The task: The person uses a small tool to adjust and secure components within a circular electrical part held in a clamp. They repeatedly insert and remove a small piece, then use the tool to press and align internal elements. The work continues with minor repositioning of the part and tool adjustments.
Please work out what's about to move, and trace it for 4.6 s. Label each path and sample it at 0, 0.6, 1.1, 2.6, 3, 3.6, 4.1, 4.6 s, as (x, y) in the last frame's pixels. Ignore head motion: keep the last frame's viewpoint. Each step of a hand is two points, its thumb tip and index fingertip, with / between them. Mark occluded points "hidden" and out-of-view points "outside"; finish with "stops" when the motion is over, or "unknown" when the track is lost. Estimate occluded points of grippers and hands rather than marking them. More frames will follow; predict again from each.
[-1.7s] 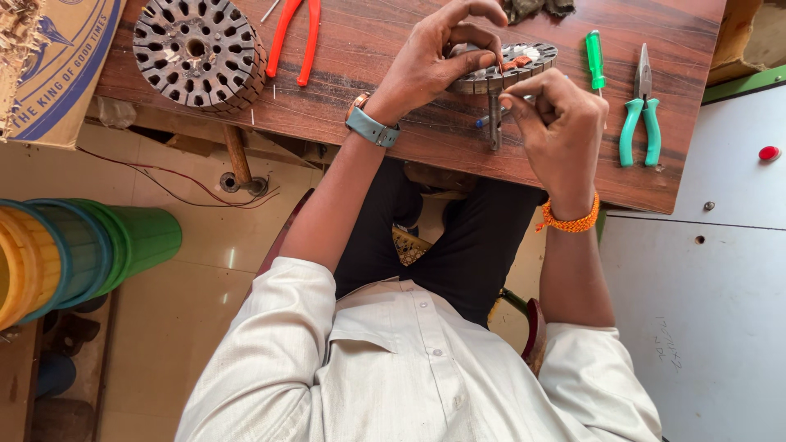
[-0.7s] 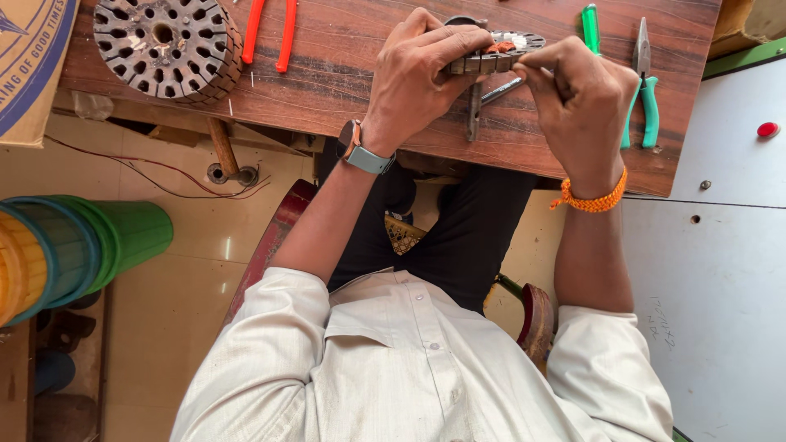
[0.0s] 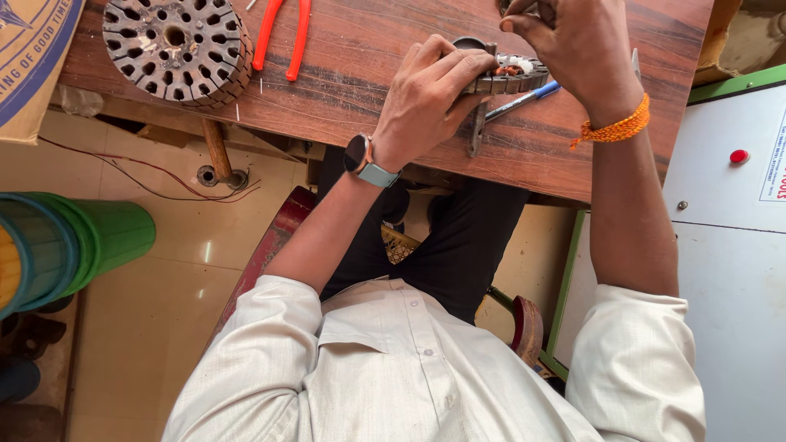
thin copper winding wire: (501, 27) (504, 27) (499, 85) (547, 133) (541, 69) (541, 85) (525, 50) (511, 21)
left hand: (484, 101)/(490, 56) (502, 53)/outside (500, 55)/outside (499, 98)/(498, 59) (484, 95)/(496, 57) (501, 98)/(499, 57) (503, 99)/(498, 56) (507, 49)/(495, 14)
right hand: (508, 22)/(519, 14) (510, 15)/(521, 13) (501, 92)/(515, 89) (548, 130)/(557, 131) (549, 61)/(555, 72) (548, 79)/(562, 88) (531, 3)/(535, 10) (520, 10)/(530, 8)

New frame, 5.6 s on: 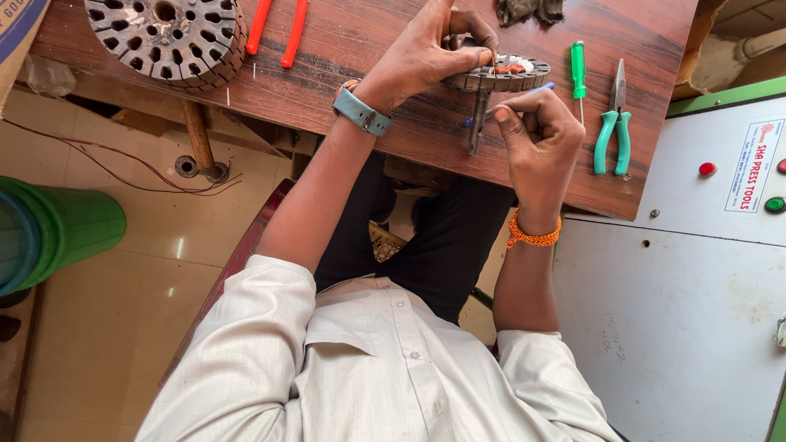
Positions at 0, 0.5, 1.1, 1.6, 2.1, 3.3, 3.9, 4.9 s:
thin copper winding wire: (493, 98) (479, 133) (529, 130) (535, 35) (500, 25) (486, 132) (523, 88) (529, 77)
left hand: (497, 56)/outside (493, 56)/(503, 21) (495, 96)/(498, 60) (488, 96)/(488, 68) (499, 45)/(480, 3) (498, 89)/(498, 37) (489, 96)/(501, 56) (489, 98)/(490, 66)
right hand: (495, 104)/(504, 110) (480, 135)/(485, 141) (533, 127)/(536, 128) (541, 30)/(542, 33) (509, 17)/(519, 17) (490, 129)/(495, 137) (529, 83)/(536, 85) (534, 71)/(542, 77)

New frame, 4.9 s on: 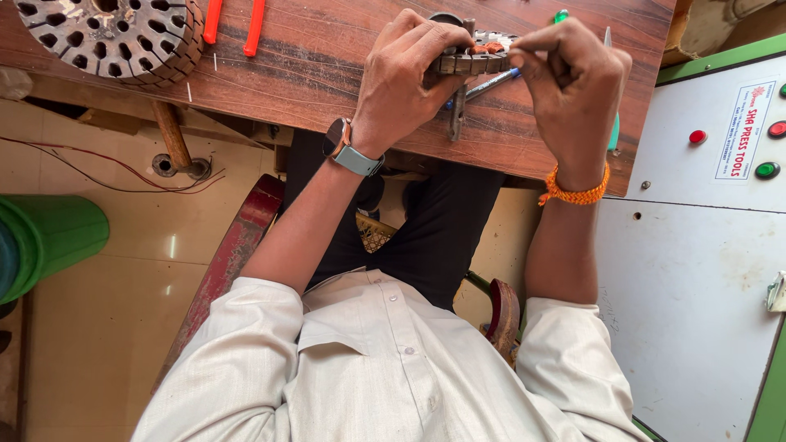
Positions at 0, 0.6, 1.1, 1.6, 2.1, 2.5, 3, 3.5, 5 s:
thin copper winding wire: (508, 52) (478, 2) (475, 69) (472, 116) (508, 68) (493, 11) (485, 41) (470, 84) (482, 4)
left hand: (468, 76)/(467, 41) (479, 36)/outside (468, 34)/(471, 21) (480, 78)/(478, 4) (469, 76)/(480, 36) (477, 78)/(471, 16) (476, 31)/(479, 24) (481, 34)/(486, 2) (485, 44)/outside
right hand: (513, 45)/(523, 51) outside (471, 72)/(487, 76) (474, 112)/(480, 113) (515, 64)/(527, 70) (501, 6)/(512, 1) (489, 37)/(503, 38) (469, 89)/(477, 96) outside

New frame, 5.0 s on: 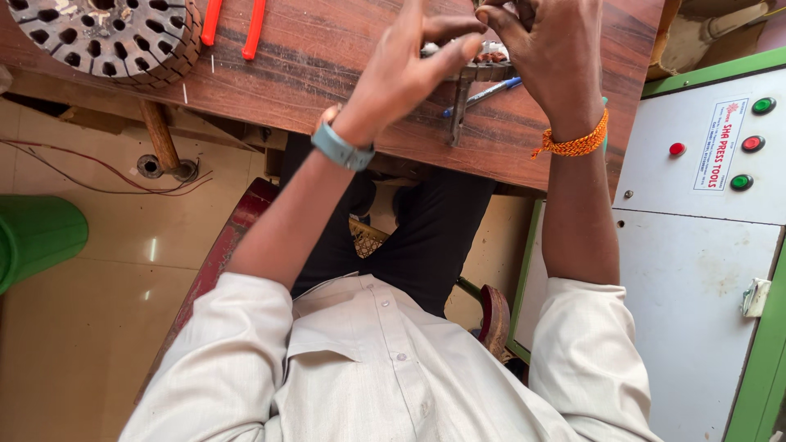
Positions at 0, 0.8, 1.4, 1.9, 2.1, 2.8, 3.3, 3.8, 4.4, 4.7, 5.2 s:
thin copper winding wire: (479, 17) (475, 87) (464, 125) (508, 99) (510, 64) (488, 18) (478, 83) (478, 86) (460, 117) (508, 132) (513, 59)
left hand: (481, 56)/(475, 10) (473, 49)/(478, 19) (480, 70)/(483, 22) (464, 81)/(476, 46) (464, 81)/(474, 45) (486, 39)/(486, 31) (478, 48)/(482, 17) (477, 47)/(482, 20) (475, 48)/(479, 21) (492, 93)/(494, 48) (472, 83)/(485, 45)
right hand: (490, 9)/(503, 12) (472, 95)/(483, 103) (467, 123)/(473, 128) (515, 97)/(520, 100) (516, 59)/(522, 66) (499, 8)/(505, 9) (476, 86)/(485, 89) (476, 94)/(488, 93) (464, 116)/(469, 120) (511, 131)/(515, 133) (522, 50)/(529, 53)

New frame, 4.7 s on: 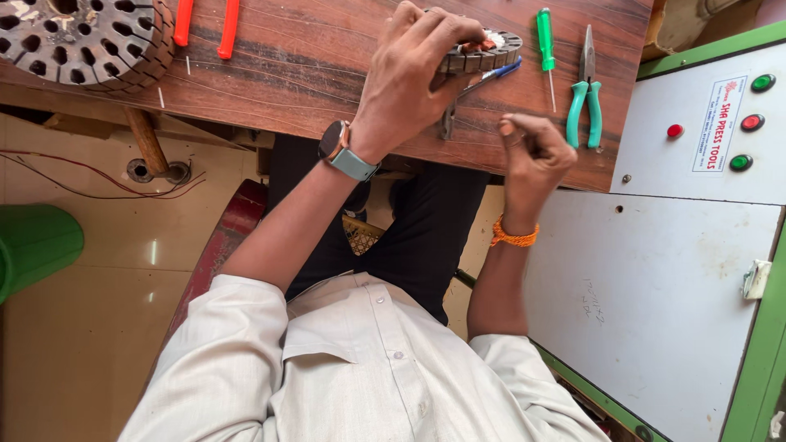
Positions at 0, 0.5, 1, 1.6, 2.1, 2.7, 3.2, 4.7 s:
thin copper winding wire: (500, 120) (501, 45) (486, 47) (469, 49) (447, 108) (532, 70) hidden (470, 67)
left hand: (481, 81)/(480, 34) (460, 72)/(471, 32) (471, 79)/(465, 22) (460, 31)/(464, 23) (467, 32)/outside (457, 65)/(465, 33) (463, 76)/(468, 23) (467, 40)/(464, 4)
right hand: (503, 119)/(507, 122) (509, 35)/(517, 38) outside (477, 47)/(489, 48) (454, 106)/(456, 113) (538, 64)/(542, 68) outside/(542, 8) (469, 72)/(481, 73)

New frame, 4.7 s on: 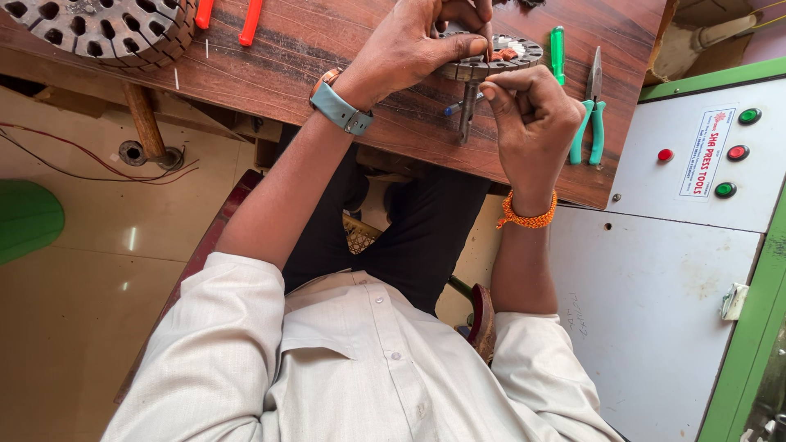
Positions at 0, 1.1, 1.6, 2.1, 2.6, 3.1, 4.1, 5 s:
thin copper winding wire: (485, 76) (524, 59) (513, 64) (502, 70) (492, 75) (477, 133) (544, 61) (512, 17)
left hand: (484, 50)/(484, 15) (474, 80)/(490, 42) (468, 82)/(492, 44) (496, 32)/(493, 34) (486, 46)/(487, 36) (496, 85)/(499, 28) (476, 79)/(495, 38) (477, 83)/(495, 38)
right hand: (485, 81)/(496, 83) (531, 56)/(538, 61) unknown

